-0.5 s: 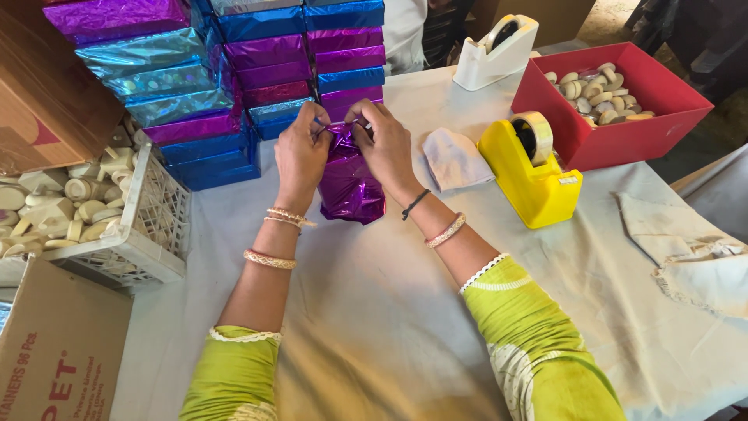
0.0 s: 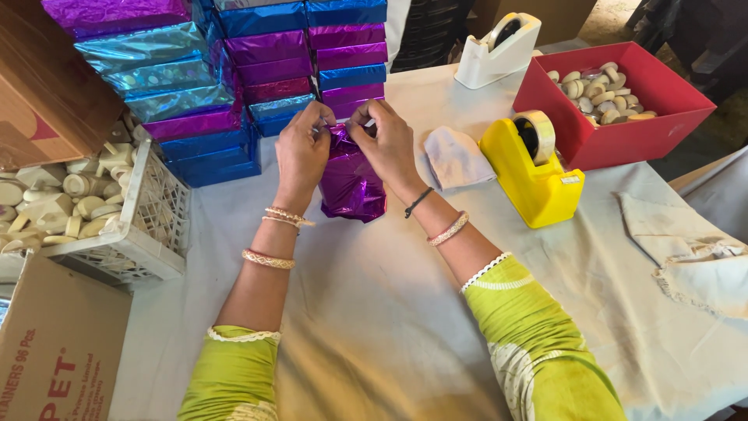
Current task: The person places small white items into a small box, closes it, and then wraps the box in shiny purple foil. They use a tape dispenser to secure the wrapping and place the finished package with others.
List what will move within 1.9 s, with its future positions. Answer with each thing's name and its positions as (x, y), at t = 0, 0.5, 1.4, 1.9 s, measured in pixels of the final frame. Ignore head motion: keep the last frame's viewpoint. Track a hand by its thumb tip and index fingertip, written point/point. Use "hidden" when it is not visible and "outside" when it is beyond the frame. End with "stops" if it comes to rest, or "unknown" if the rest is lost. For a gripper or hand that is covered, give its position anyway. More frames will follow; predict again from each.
left hand: (323, 130)/(329, 118) (337, 134)/(330, 119) (333, 144)/(332, 138) (332, 153)/(335, 148)
right hand: (352, 125)/(358, 124) (351, 131)/(349, 120) (357, 142)/(356, 138) (367, 158)/(356, 143)

